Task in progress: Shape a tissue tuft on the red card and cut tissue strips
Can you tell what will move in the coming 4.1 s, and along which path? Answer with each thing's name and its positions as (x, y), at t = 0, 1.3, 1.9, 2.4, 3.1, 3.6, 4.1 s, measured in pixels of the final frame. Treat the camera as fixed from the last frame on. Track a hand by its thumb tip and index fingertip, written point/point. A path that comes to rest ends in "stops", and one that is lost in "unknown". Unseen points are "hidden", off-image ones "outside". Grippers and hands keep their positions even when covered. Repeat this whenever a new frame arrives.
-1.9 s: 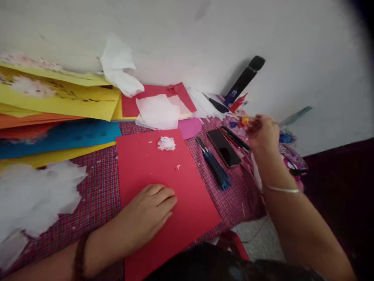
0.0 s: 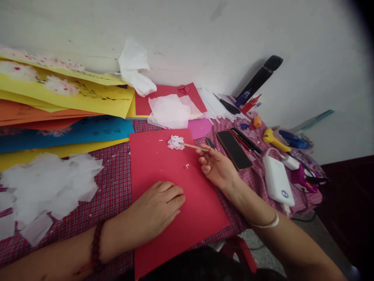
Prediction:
thin wooden stick: (196, 148) (192, 145) (202, 146) (205, 144) (189, 156) (188, 158) (238, 141)
right hand: (207, 148)/(204, 146) (203, 147)/(201, 144) (212, 144)/(211, 143) (217, 136)/(209, 141) (191, 168)/(186, 168) (190, 170)/(184, 170) (242, 154)/(232, 148)

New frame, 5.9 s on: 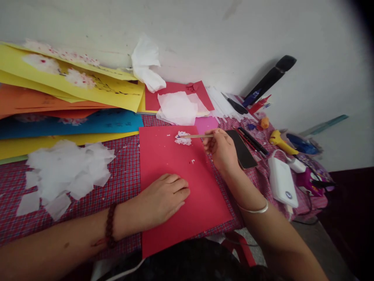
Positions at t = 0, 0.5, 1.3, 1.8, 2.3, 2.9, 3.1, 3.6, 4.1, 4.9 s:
thin wooden stick: (199, 137) (204, 137) (207, 138) (210, 136) (214, 135) (214, 134) (221, 131) (215, 136) (212, 145) (205, 142)
red card with tissue tuft: (180, 184) (180, 184) (180, 184) (180, 184) (180, 184) (180, 184) (180, 180) (179, 189) (174, 206) (171, 196)
left hand: (185, 200)/(189, 196) (184, 200)/(188, 196) (183, 200)/(188, 196) (184, 199)/(189, 195) (183, 199)/(189, 196) (183, 200)/(189, 195) (179, 243)/(189, 216) (157, 251)/(161, 258) (203, 250)/(212, 223) (199, 220)/(203, 198)
right hand: (213, 129)/(207, 134) (217, 132)/(213, 134) (220, 132)/(217, 134) (223, 131)/(220, 133) (226, 128)/(222, 133) (224, 127)/(220, 133) (234, 126)/(228, 131) (229, 129)/(222, 134) (220, 131)/(214, 144) (212, 126)/(207, 139)

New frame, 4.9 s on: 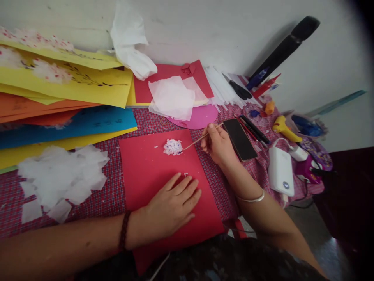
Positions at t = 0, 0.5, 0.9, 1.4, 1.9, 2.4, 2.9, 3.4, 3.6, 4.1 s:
thin wooden stick: (202, 138) (201, 138) (199, 140) (199, 143) (193, 148) (195, 153) (191, 152) (189, 153) (191, 151) (191, 148)
right hand: (209, 121)/(204, 134) (210, 121)/(204, 134) (204, 127)/(199, 137) (208, 130)/(202, 141) (196, 142)/(192, 149) (200, 151)/(191, 154) (194, 151)/(189, 155) (190, 153)/(184, 154) (194, 149)/(189, 152) (193, 146)/(188, 148)

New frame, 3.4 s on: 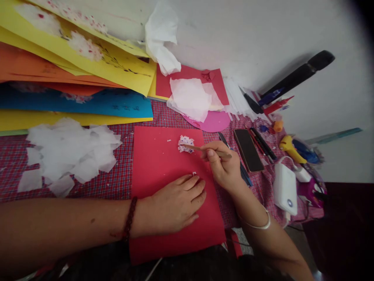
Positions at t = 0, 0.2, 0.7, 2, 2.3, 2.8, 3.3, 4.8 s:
thin wooden stick: (206, 151) (207, 149) (208, 146) (209, 141) (221, 139) (218, 144) (212, 144) (214, 141)
right hand: (207, 150)/(200, 151) (211, 147)/(204, 150) (211, 144)/(204, 145) (212, 140)/(203, 142) (224, 136)/(214, 139) (221, 141)/(210, 143) (214, 145)/(204, 145) (222, 135)/(212, 139)

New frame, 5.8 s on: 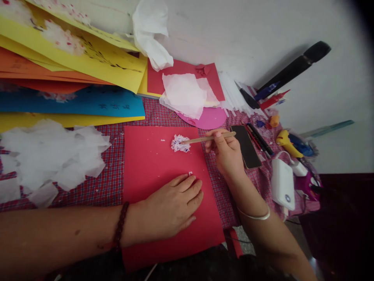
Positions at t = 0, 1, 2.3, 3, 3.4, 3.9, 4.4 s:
thin wooden stick: (208, 138) (203, 142) (209, 140) (209, 141) (211, 141) (215, 141) (217, 140)
right hand: (216, 130)/(207, 136) (208, 136)/(201, 140) (216, 133)/(211, 135) (207, 138)/(207, 141) (214, 138)/(211, 141) (218, 135)/(214, 139) (216, 136)/(211, 141)

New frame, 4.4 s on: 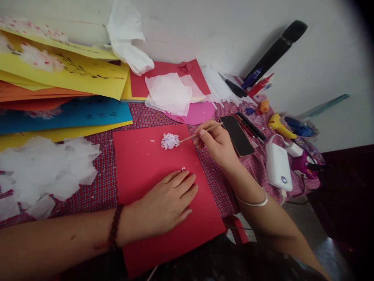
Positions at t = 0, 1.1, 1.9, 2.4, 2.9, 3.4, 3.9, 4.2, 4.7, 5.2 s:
thin wooden stick: (200, 133) (208, 127) (252, 118) (296, 101) (260, 112) (206, 127) (203, 127) (204, 126) (199, 126) (191, 130)
left hand: (193, 209)/(197, 188) (192, 209)/(196, 187) (188, 202)/(198, 187) (187, 202)/(198, 188) (193, 209)/(198, 188) (192, 210)/(197, 188) (192, 210)/(197, 188) (193, 209)/(198, 188) stops
right hand: (198, 129)/(197, 135) (205, 123)/(203, 130) (256, 112)/(247, 118) (291, 102)/(288, 101) unknown

